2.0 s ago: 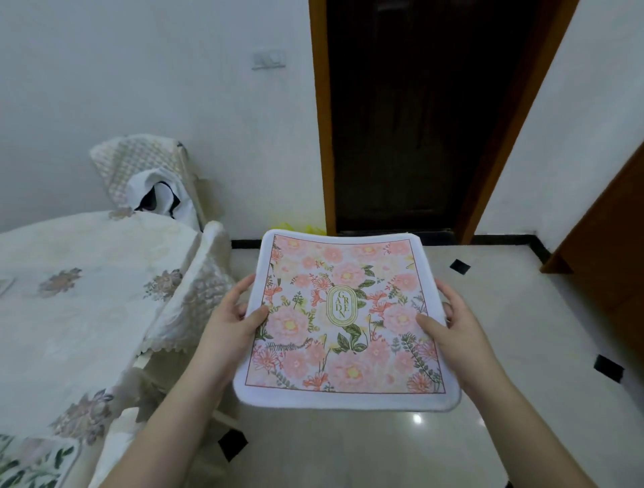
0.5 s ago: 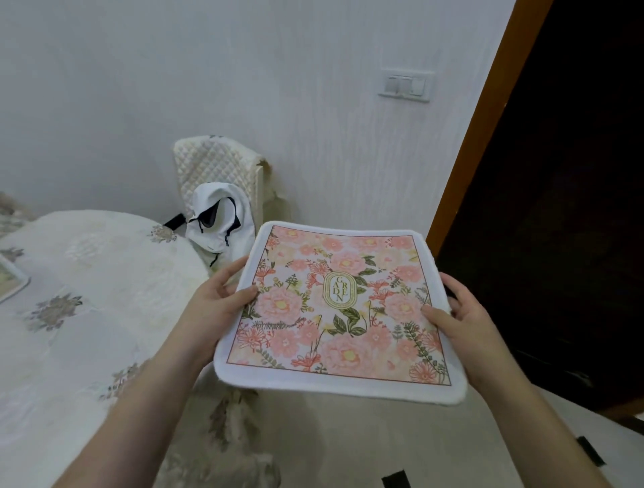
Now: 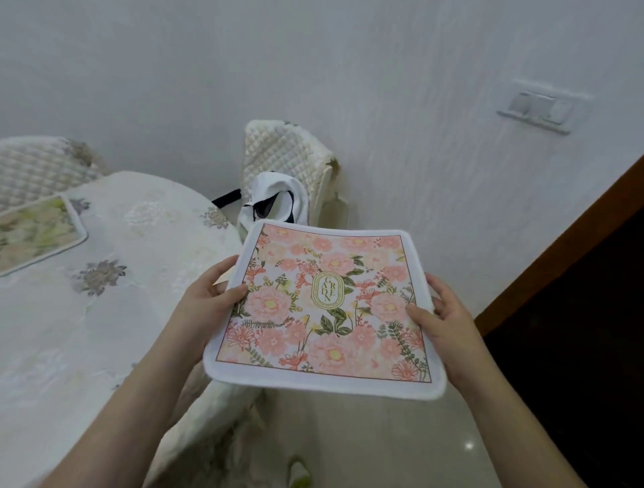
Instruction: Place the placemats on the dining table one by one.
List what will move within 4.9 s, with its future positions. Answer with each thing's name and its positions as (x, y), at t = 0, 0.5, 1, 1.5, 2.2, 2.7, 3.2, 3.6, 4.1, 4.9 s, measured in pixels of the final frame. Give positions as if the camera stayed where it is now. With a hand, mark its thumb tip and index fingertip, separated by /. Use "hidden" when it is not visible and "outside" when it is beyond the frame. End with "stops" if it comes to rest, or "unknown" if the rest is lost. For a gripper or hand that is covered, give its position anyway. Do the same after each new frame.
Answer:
pink peony placemat with white border: (327, 291) (262, 249) (234, 234) (177, 257) (86, 325) (78, 351) (75, 358) (69, 361) stops
left hand: (245, 285)/(244, 258) (191, 263)/(183, 239) (172, 255)/(156, 244) (103, 293)/(86, 277) (4, 370)/outside (2, 407)/outside outside outside (8, 411)/outside (19, 417)/outside
right hand: (406, 305)/(417, 272) (329, 247)/(333, 218) (291, 223)/(283, 208) (238, 235)/(227, 227) (161, 285)/(151, 286) (151, 307)/(145, 311) (152, 313)/(151, 315) (138, 312)/(148, 309) (14, 379)/outside outside

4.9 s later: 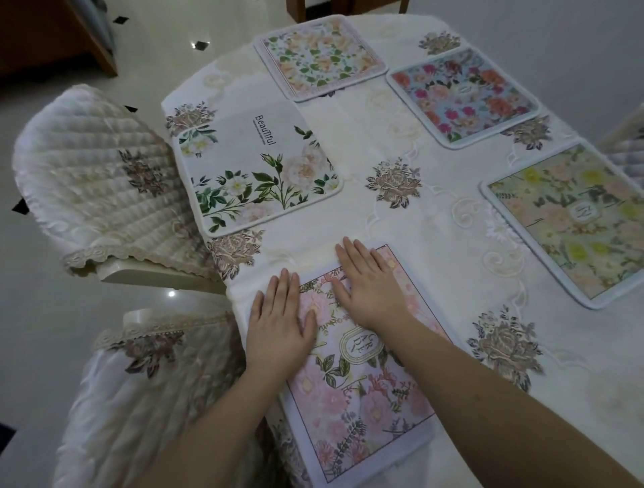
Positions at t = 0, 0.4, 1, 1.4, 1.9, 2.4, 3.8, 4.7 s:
left hand: (310, 309)/(291, 273) (294, 316)/(281, 276) (312, 340)/(299, 303) (348, 388)/(337, 345) (300, 399)/(273, 353) (373, 429)/(357, 384) outside unknown
right hand: (334, 278)/(341, 246) (381, 264)/(390, 235) (390, 333)/(396, 300) (367, 376)/(368, 338) (463, 372)/(468, 336) (383, 423)/(384, 380) outside/(295, 480) outside

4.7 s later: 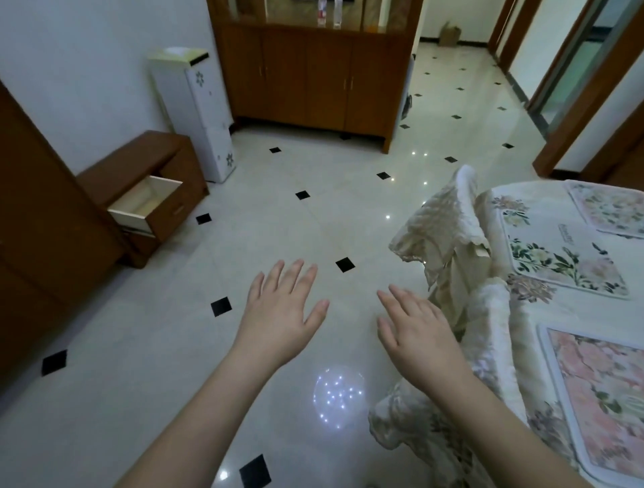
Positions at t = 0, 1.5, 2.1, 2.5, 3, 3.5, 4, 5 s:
left hand: (323, 296)/(311, 260) (345, 142)/(342, 134) (392, 116)/(392, 106) (397, 101)/(396, 96) (410, 79)/(413, 75) (475, 77)/(482, 77) (536, 78)/(546, 80) outside
right hand: (380, 315)/(380, 286) (364, 152)/(370, 141) (402, 132)/(408, 126) (404, 117)/(410, 112) (424, 94)/(433, 89) (485, 95)/(497, 92) (539, 100)/(553, 97) (631, 131)/outside

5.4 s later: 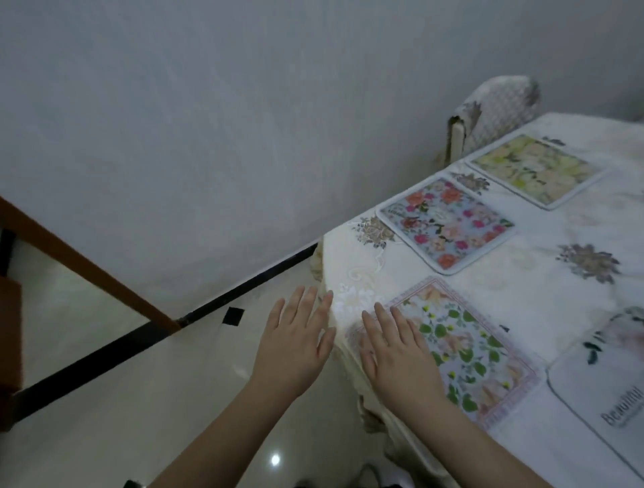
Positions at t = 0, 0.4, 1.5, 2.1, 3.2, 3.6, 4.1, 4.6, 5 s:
peach flower and green leaf placemat with pink lettered border: (453, 352) (453, 352) (453, 352) (431, 351) (441, 379) outside outside hidden hidden
left hand: (329, 328)/(323, 301) (380, 296)/(387, 275) (400, 331)/(415, 309) (396, 331)/(412, 309) (416, 319)/(438, 293) (486, 411)/(536, 389) outside unknown
right hand: (368, 345)/(372, 322) (408, 321)/(423, 307) (441, 389)/(486, 388) (445, 383)/(492, 392) (479, 456)/outside outside unknown

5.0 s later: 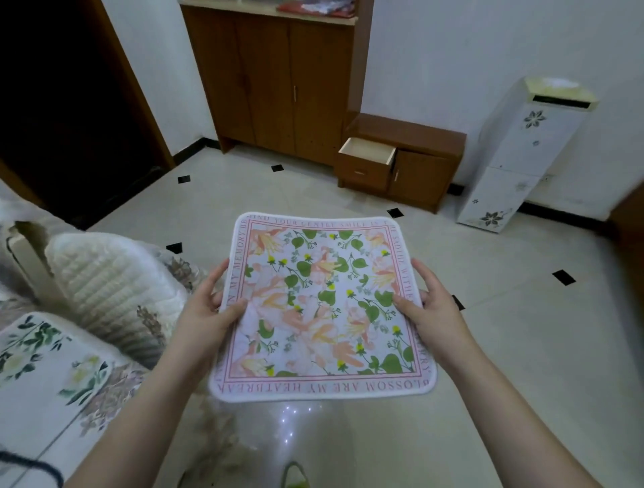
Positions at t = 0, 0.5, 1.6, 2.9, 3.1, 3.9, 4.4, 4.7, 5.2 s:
peach flower and green leaf placemat with pink lettered border: (321, 298) (322, 206) (226, 128) (102, 105) (69, 108) outside outside outside outside
left hand: (247, 303)/(233, 262) (265, 208)/(255, 177) (184, 146)/(165, 125) (67, 119)/(38, 109) (36, 128)/(5, 118) outside outside outside outside
right hand: (392, 294)/(407, 257) (378, 204)/(392, 179) (259, 117)/(258, 93) (127, 96)/(119, 83) (95, 96)/(82, 79) (1, 104)/outside outside outside outside

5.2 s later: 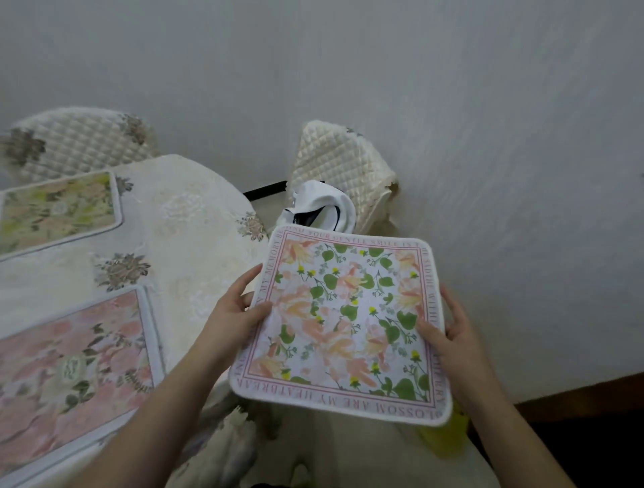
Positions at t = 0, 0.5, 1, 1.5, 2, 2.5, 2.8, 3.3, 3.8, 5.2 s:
peach flower and green leaf placemat with pink lettered border: (343, 313) (296, 268) (275, 240) (237, 239) (217, 240) (196, 243) (195, 245) (199, 249) (198, 243) (202, 237)
left hand: (271, 302)/(265, 265) (231, 266)/(220, 235) (219, 244)/(200, 222) (175, 245)/(168, 238) (156, 241)/(154, 243) (136, 250)/(132, 255) (135, 249)/(129, 250) (139, 257)/(134, 257) (114, 258)/(114, 259) (147, 266)/(122, 268)
right hand: (414, 322)/(434, 284) (352, 258)/(364, 228) (321, 217)/(321, 199) (279, 212)/(281, 198) (256, 211)/(255, 206) (234, 209)/(233, 206) (238, 215)/(238, 214) (242, 221)/(248, 222) (220, 206)/(225, 212) (144, 244)/(125, 238)

